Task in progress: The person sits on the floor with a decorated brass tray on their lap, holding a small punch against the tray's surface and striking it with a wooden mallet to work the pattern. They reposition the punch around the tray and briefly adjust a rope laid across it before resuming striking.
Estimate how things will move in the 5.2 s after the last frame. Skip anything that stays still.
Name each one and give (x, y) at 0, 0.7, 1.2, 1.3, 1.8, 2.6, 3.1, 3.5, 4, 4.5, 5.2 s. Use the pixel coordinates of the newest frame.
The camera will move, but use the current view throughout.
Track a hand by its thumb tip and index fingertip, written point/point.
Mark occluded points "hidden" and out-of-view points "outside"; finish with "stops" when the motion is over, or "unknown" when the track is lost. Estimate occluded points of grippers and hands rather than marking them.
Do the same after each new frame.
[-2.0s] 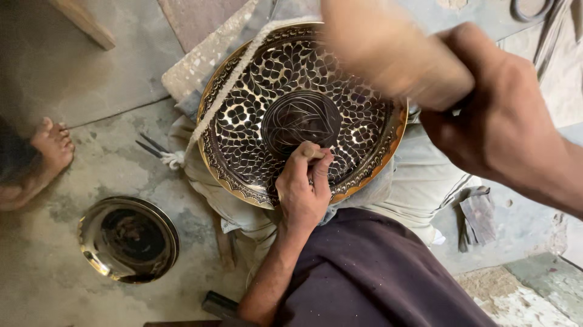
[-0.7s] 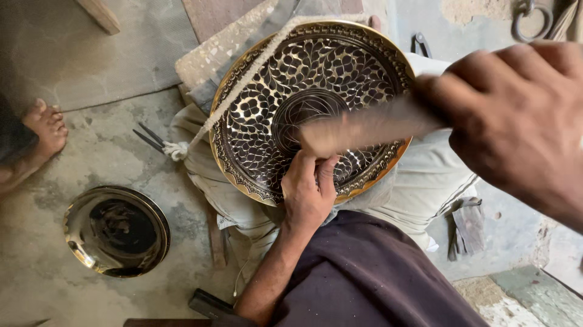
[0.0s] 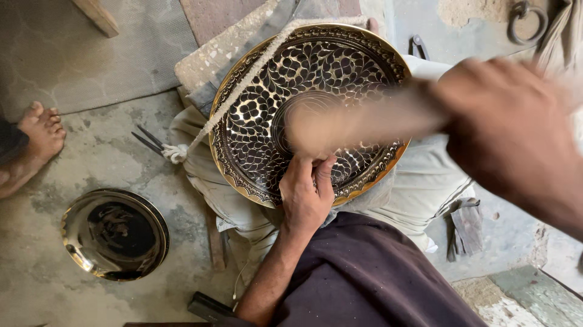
wooden mallet: (396, 114) (405, 115) (425, 101) (433, 110) (434, 105) (442, 72) (418, 41) outside outside (488, 54) (509, 3)
small wooden-handled punch: hidden hidden (333, 151) (333, 150) (332, 144) (332, 136) (331, 125) (333, 115) (343, 114) hidden hidden
left hand: (332, 158)/(323, 152) (336, 149)/(328, 144) (351, 145)/(341, 141) (352, 145)/(342, 141) (346, 147)/(337, 140) (349, 138)/(338, 129) (347, 129)/(336, 122) (348, 120)/(338, 115) (359, 117)/(349, 109) (386, 104)/(373, 94) (379, 91)/(368, 70)
right hand: (430, 116)/(418, 73) (455, 115)/(430, 71) (491, 110)/(467, 71) (492, 109)/(469, 67) (506, 114)/(479, 64) (479, 77)/(466, 41) (464, 56)/(462, 3) (459, 41)/outside (477, 58)/(471, 13) (544, 52)/(526, 4) (580, 3)/outside

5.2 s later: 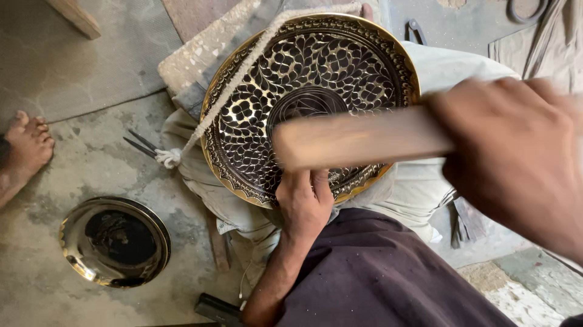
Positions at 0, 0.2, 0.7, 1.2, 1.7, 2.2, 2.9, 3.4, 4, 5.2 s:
wooden mallet: (396, 134) (399, 132) (395, 110) (417, 50) (428, 25) (401, 65) (441, 73) (506, 87) (497, 97) (484, 98)
small wooden-handled punch: hidden hidden hidden (322, 136) (324, 130) (329, 125) (303, 145) (250, 187) (277, 202) (346, 122)
left hand: (320, 168)/(310, 151) (323, 158)/(320, 155) (324, 147)/(316, 139) (335, 138)/(327, 133) (337, 133)/(329, 128) (341, 130)/(332, 125) (320, 142)/(312, 134) (266, 184)/(242, 178) (290, 200)/(270, 190) (362, 123)/(345, 115)
right hand: (444, 139)/(432, 100) (449, 139)/(426, 93) (434, 108)/(415, 62) (452, 98)/(435, 57) (439, 91)/(433, 45) (454, 90)/(441, 48) (472, 91)/(476, 54) (473, 104)/(480, 102) (468, 115)/(477, 106) (459, 101)/(464, 108)

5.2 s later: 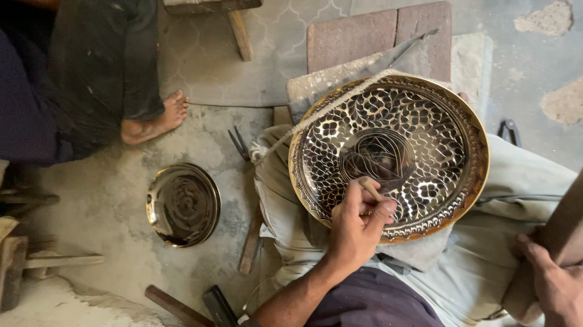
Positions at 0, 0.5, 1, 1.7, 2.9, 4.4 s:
wooden mallet: (556, 241) (565, 237) outside (484, 192) (513, 202) (538, 213)
small wooden-handled punch: (377, 195) (381, 194) (388, 204) (399, 207) (412, 210) (412, 213)
left hand: (391, 201)/(379, 189) (396, 201)/(385, 194) (408, 211)/(392, 207) (413, 218)/(401, 207) (419, 227)/(414, 206) (417, 232)/(415, 207)
right hand: (521, 231)/(529, 243) (522, 242)/(532, 241) (554, 241)/outside (548, 200)/(500, 161) outside/(551, 194) outside/(541, 200)

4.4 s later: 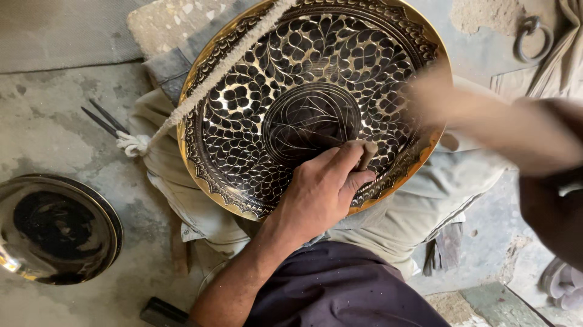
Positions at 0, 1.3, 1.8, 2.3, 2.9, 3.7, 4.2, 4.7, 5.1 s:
wooden mallet: (496, 123) (538, 104) (498, 127) (466, 160) (540, 116) (469, 158) (480, 145) (495, 159) (501, 146)
left hand: (376, 176)/(370, 148) (371, 180)/(369, 152) (370, 182)/(369, 152) (369, 181)/(370, 152) (367, 182)/(371, 154) (366, 184)/(363, 160) stops
right hand: (546, 156)/(503, 107) (548, 188)/(514, 139) (539, 182)/(513, 132) (527, 178)/(506, 140) (521, 180)/(504, 148) (514, 192)/(499, 144) (515, 197)/(491, 152) (499, 188)/(500, 149) (510, 196)/(493, 156)

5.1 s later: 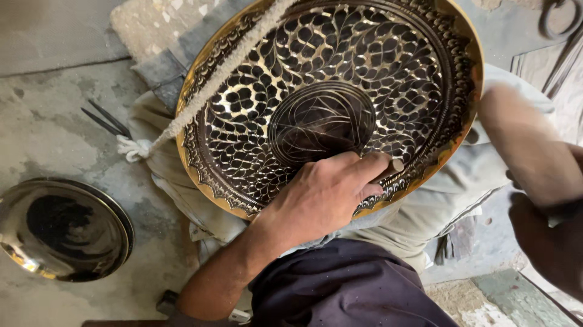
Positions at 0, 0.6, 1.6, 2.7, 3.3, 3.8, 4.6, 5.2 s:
wooden mallet: (530, 147) (476, 177) (506, 175) (473, 148) (481, 166) (443, 134) (469, 225) (456, 229)
small wooden-handled punch: (390, 170) (389, 173) (353, 215) (212, 193) (271, 190) (313, 188) (166, 224) (147, 252)
left hand: (380, 193)/(384, 164) (381, 192)/(389, 164) (366, 227)/(360, 205) (240, 163)/(214, 177) (293, 194)/(282, 196) (326, 197)/(314, 187) (161, 215)/(161, 212) (155, 253)/(159, 241)
right hand: (538, 202)/(521, 159) (533, 203)/(525, 166) (500, 201)/(516, 174) (457, 167)/(452, 153) (454, 178)/(461, 165) (482, 171)/(491, 116) (388, 240)/(404, 211) (475, 238)/(465, 222)

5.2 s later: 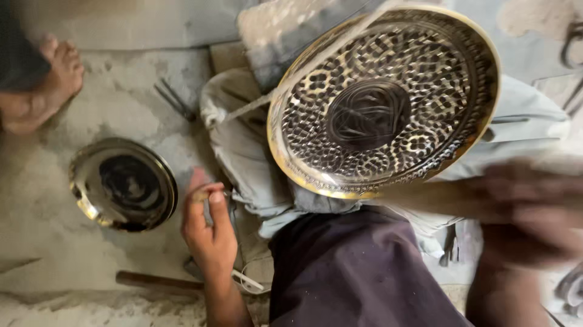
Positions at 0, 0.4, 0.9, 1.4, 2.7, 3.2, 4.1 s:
wooden mallet: (487, 198) (487, 213) (540, 154) (504, 162) (458, 132) (435, 142) (441, 152)
small wooden-handled punch: (210, 193) (232, 200) (348, 165) (376, 214) (351, 166) (351, 167) (353, 171)
left hand: (217, 194)/(219, 186) (250, 191)/(246, 184) (360, 174)/(350, 165) (387, 229)/(380, 207) (363, 175)/(352, 163) stops
right hand: (504, 206)/(496, 192) (421, 233)/(439, 206) (485, 194)/(521, 173) (450, 239)/(423, 179) (519, 143)/(485, 102) (479, 146)/(456, 99) (496, 163)/(473, 117)

